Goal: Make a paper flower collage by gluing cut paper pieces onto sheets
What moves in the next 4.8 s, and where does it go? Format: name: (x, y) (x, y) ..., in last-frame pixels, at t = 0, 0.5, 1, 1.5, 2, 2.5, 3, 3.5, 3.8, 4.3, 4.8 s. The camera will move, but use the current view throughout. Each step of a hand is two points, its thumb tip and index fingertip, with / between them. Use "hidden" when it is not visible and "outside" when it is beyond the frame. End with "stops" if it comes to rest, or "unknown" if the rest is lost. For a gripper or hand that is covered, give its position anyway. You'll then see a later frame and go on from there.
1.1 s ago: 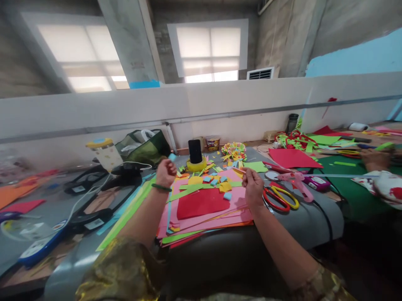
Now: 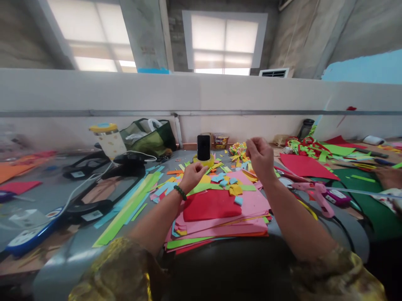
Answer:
left hand: (206, 167)/(200, 173) (194, 156)/(191, 165) (172, 156)/(171, 159) (193, 179)/(193, 180) (200, 194)/(197, 185) (200, 188)/(193, 188) (199, 185)/(190, 186) (196, 188)/(193, 190) stops
right hand: (246, 138)/(246, 146) (245, 145)/(241, 159) (235, 154)/(233, 148) (237, 155)/(235, 150) (241, 150)/(242, 146) (231, 155)/(229, 154) (299, 143)/(283, 136) (256, 168)/(263, 167) (252, 170)/(258, 173) (258, 169)/(259, 168) (245, 169)/(247, 166)

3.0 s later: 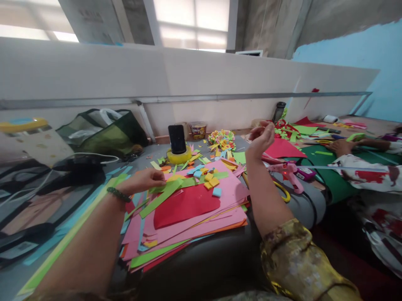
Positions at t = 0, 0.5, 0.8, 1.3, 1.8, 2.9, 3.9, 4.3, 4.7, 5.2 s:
pink paper strip: hidden (239, 170) (239, 170) (240, 169) (237, 171) (225, 139) (193, 127) (160, 147) (173, 181) (179, 168)
left hand: (170, 185)/(160, 187) (167, 188)/(165, 191) (168, 189)/(165, 190) (167, 188)/(165, 189) (167, 189)/(165, 189) (173, 161)/(175, 160) (186, 119)/(184, 122) (156, 136)/(156, 137) (183, 168)/(176, 171) (181, 168)/(175, 173)
right hand: (272, 126)/(258, 120) (234, 156)/(241, 154) (230, 158)/(237, 160) (236, 157)/(237, 155) (224, 158)/(226, 155) (224, 137)/(229, 134) (209, 149)/(213, 153) (218, 151)/(222, 154) (205, 140)/(206, 147) (200, 143)/(206, 154)

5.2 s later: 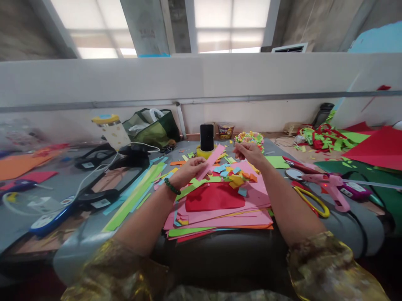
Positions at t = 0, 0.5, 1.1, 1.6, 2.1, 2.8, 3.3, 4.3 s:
pink paper strip: (210, 162) (217, 156) (213, 166) (205, 167) (201, 177) (203, 180) (208, 174) (214, 170)
left hand: (213, 162)/(206, 166) (221, 161)/(216, 164) (209, 171)/(201, 172) (204, 162)/(202, 175) (213, 164)/(213, 183) (219, 175)/(213, 188) (215, 174)/(214, 184) (211, 175)/(209, 182)
right hand: (232, 142)/(235, 153) (241, 133)/(237, 145) (221, 164)/(225, 165) (219, 164)/(217, 162) (215, 172)/(211, 170) (213, 171)/(214, 175) (219, 171)/(219, 169) (224, 170)/(224, 168)

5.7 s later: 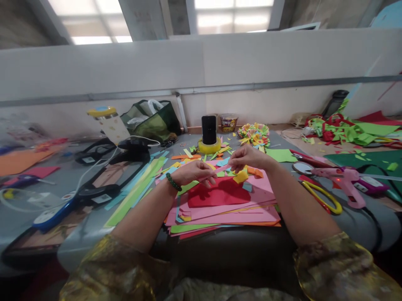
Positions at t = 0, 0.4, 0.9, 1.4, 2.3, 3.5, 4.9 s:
pink paper strip: (220, 169) (219, 168) (217, 165) (217, 170) (210, 141) (206, 152) hidden
red and yellow scissors: (312, 191) (312, 191) (312, 191) (312, 191) (312, 191) (300, 185) hidden
left hand: (221, 174)/(215, 179) (217, 175)/(210, 177) (214, 172)/(208, 172) (220, 176)/(213, 177) (214, 154)/(211, 153) (226, 161)/(219, 163) unknown
right hand: (227, 164)/(228, 167) (228, 163)/(231, 165) (225, 163)/(230, 166) (220, 173)/(229, 176) (226, 148)/(228, 154) (309, 196)/(305, 183) unknown

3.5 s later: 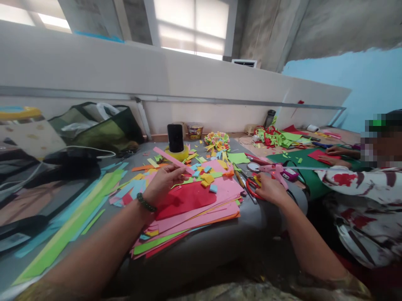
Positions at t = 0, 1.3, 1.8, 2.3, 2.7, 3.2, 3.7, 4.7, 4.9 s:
pink paper strip: (173, 161) hidden hidden (183, 156) (171, 158) (181, 163) (180, 162) stops
red and yellow scissors: (252, 181) hidden hidden (274, 210) (234, 208) (228, 213) (223, 213) stops

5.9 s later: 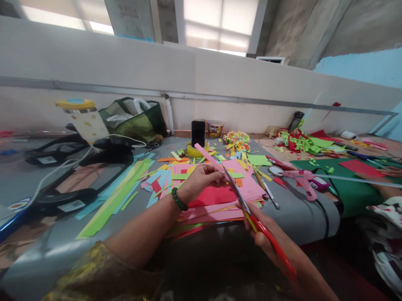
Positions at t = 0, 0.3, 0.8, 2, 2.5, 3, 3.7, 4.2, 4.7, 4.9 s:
pink paper strip: (209, 157) (209, 158) (209, 159) (207, 155) (207, 152) (204, 152) (217, 168) (203, 155) (196, 152) (197, 153)
red and yellow scissors: (247, 210) (248, 210) (248, 210) (284, 194) (282, 187) stops
small pink paper offcut: hidden hidden hidden (219, 186) (219, 186) (217, 184) (264, 294) (352, 292) hidden hidden
left hand: (231, 175)/(224, 178) (229, 173)/(223, 176) (228, 169)/(224, 177) (217, 165)/(207, 166) (219, 164)/(211, 163) (217, 162)/(208, 164) (228, 178)/(218, 185) (216, 165)/(212, 171) (208, 161)/(208, 167) (208, 161)/(208, 167)
right hand: (256, 236)/(238, 223) (257, 240)/(234, 216) (256, 237)/(237, 218) (278, 191)/(275, 185) (261, 180)/(261, 182) (219, 189)/(218, 190) (276, 283)/(278, 294) (346, 269)/(365, 287) (218, 183)/(224, 179) (218, 179)/(219, 179)

